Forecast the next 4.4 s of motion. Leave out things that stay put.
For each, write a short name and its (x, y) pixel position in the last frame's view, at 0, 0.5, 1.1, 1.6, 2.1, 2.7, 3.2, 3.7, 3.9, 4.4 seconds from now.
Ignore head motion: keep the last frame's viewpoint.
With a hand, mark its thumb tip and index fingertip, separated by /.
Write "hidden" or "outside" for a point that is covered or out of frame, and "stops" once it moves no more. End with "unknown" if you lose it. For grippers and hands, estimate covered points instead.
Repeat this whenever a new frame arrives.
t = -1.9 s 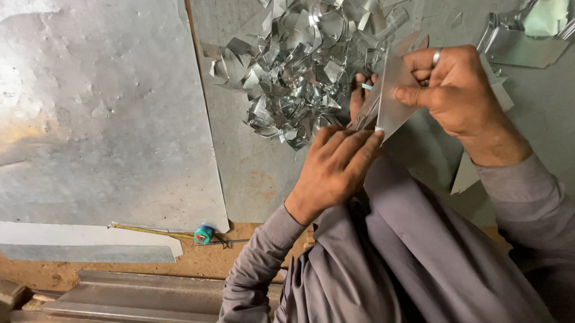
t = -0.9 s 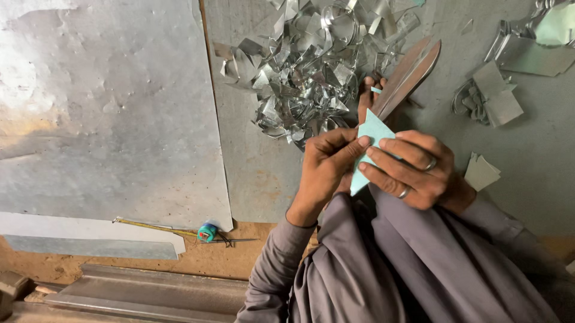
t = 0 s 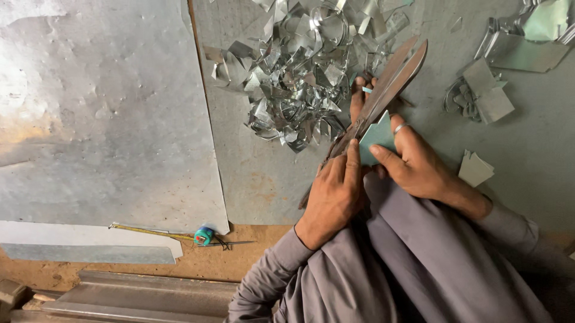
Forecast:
teal and silver sheet metal piece: (376, 142) (398, 127) (416, 59) (406, 66) (401, 68) (395, 76) (399, 71) (402, 73) (412, 51) (361, 79)
left hand: (359, 178)/(351, 138) (357, 167)/(341, 130) (327, 205)/(310, 175) (326, 200)/(314, 175) (324, 191)/(315, 185) (323, 197)/(316, 180) (327, 189)/(318, 179) (328, 193)/(319, 184) (331, 199)/(313, 172) (321, 202)/(310, 172)
right hand: (374, 150)/(370, 125) (389, 139)/(401, 114) (408, 76)/(423, 55) (403, 89)/(400, 62) (397, 89)/(410, 59) (388, 95)/(388, 73) (387, 96)/(396, 64) (411, 83)/(407, 70) (432, 53)/(420, 41) (359, 71)/(331, 70)

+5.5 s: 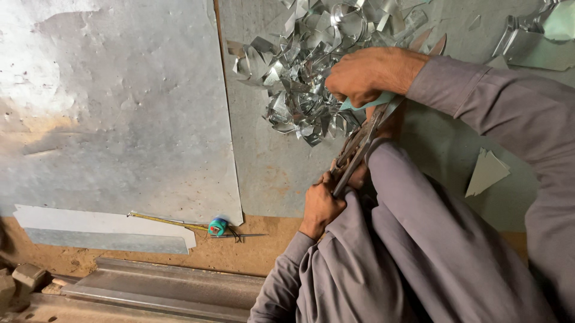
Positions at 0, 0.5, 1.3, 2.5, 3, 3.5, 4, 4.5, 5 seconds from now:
large metal shears: (370, 133) (370, 132) (378, 121) (400, 107) (400, 107) (400, 107) (400, 107) (400, 107) (378, 121)
teal and silver sheet metal piece: (368, 101) (370, 95) (434, 31) (408, 117) (433, 143) (394, 119) (393, 137) (396, 135) (455, 72)
left hand: (341, 192)/(334, 178) (341, 191)/(332, 178) (359, 172)/(349, 153) (374, 135)/(379, 143) (390, 140)/(392, 128) (387, 130)/(375, 112) (377, 158)/(386, 114) (382, 159)/(379, 111) (339, 197)/(329, 171)
right hand: (367, 94)/(364, 91) (370, 85)/(345, 87) (441, 27)/(446, 23) (410, 120)/(412, 107) (451, 137)/(442, 134) (425, 132)/(409, 110) (402, 146)/(392, 135) (399, 145)/(400, 137) (440, 84)/(453, 74)

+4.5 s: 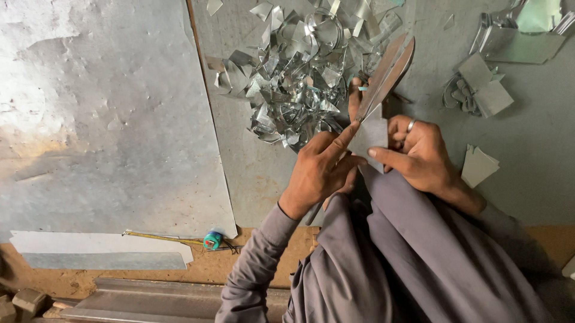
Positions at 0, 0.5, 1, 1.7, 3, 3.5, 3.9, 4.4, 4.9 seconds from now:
large metal shears: (365, 113) (358, 125) (357, 130) (359, 129) (354, 136) (356, 131) (351, 132) (344, 129) (342, 128)
teal and silver sheet metal piece: (370, 139) (424, 73) (394, 102) (394, 105) (386, 112) (418, 108) (451, 134) (533, 135) (533, 133)
left hand: (360, 164)/(349, 118) (329, 202)/(317, 178) (340, 209)/(321, 179) (338, 205)/(315, 178) (325, 198)/(319, 184) (330, 194)/(318, 186) (329, 194)/(322, 186) (332, 193)/(323, 184) (333, 191)/(324, 183)
right hand: (375, 149)/(376, 140) (412, 86)/(423, 75) (386, 113)/(394, 100) (385, 113)/(395, 102) (377, 122)/(397, 100) (401, 120)/(428, 99) (443, 143)/(454, 134) (525, 142)/(547, 134) (473, 168)/(511, 153)

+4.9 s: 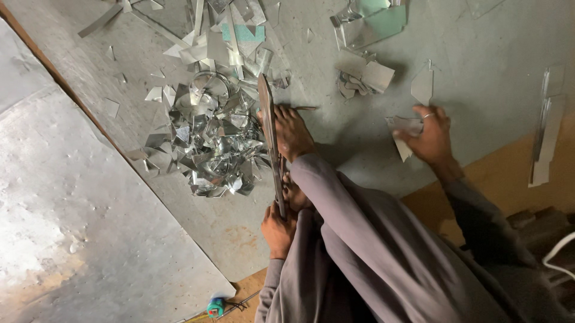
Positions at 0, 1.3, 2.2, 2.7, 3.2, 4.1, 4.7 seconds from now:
silver triangular sheet metal piece: (404, 136) (406, 132) (408, 131) (408, 131) (406, 131) (409, 140) (340, 134)
left hand: (292, 207)/(282, 203) (292, 208)/(282, 203) (290, 206)/(280, 206) (290, 206)/(280, 204) (289, 206)/(280, 203) (288, 207)/(278, 204) (320, 156)/(317, 132)
right hand: (395, 133)/(416, 108) (398, 138)/(409, 122) (398, 137)/(408, 128) (398, 135)/(407, 123) (396, 139)/(409, 123) (401, 141)/(413, 127) (348, 132)/(351, 137)

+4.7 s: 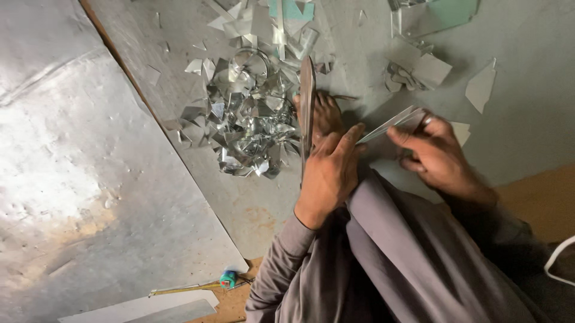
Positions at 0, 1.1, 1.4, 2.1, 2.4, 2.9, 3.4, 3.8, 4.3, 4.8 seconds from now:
large metal shears: (306, 135) (306, 135) (306, 135) (306, 135) (306, 135) (314, 146) (302, 150) (296, 102) (296, 102) (311, 143)
silver triangular sheet metal piece: (392, 133) (370, 160) (367, 160) (356, 143) (358, 118) (342, 40) (340, 31) (335, 95) (331, 115) (334, 16)
left hand: (359, 151)/(361, 125) (359, 186)/(348, 155) (353, 182)/(344, 155) (334, 177)/(328, 148) (324, 177)/(297, 149) (313, 220)/(294, 201) (298, 212)/(290, 193) (304, 144)/(286, 112) (321, 159)/(301, 129) (317, 212)/(302, 203)
right hand: (394, 130)/(395, 136) (395, 142)/(373, 132) (385, 141)/(367, 141) (356, 162)/(362, 143) (353, 134)/(367, 115) (331, 60)/(339, 34) (327, 46)/(338, 16) (330, 112)/(351, 100) (324, 139)/(335, 109) (332, 34)/(335, 1)

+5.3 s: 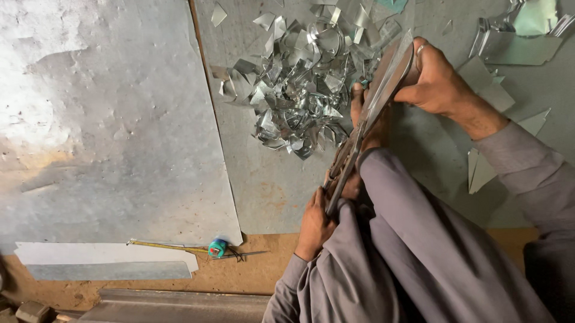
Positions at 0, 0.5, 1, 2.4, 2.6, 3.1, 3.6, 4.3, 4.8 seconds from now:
silver triangular sheet metal piece: (395, 63) (392, 71) (390, 73) (404, 39) (392, 23) (342, 107) (341, 116) (333, 120) (348, 62)
left hand: (332, 216)/(319, 186) (343, 214)/(321, 186) (334, 208)/(326, 188) (336, 214)/(318, 185) (334, 214)/(317, 186) (340, 217)/(319, 184) (342, 214)/(321, 184) (331, 211)/(328, 190) (336, 219)/(318, 189)
right hand: (392, 93)/(397, 63) (389, 97)/(386, 78) (382, 98)/(383, 81) (408, 39)/(426, 33) (386, 17)/outside (345, 103)/(326, 103) (343, 111)/(325, 111) (345, 109)/(333, 112) (362, 57)/(347, 48)

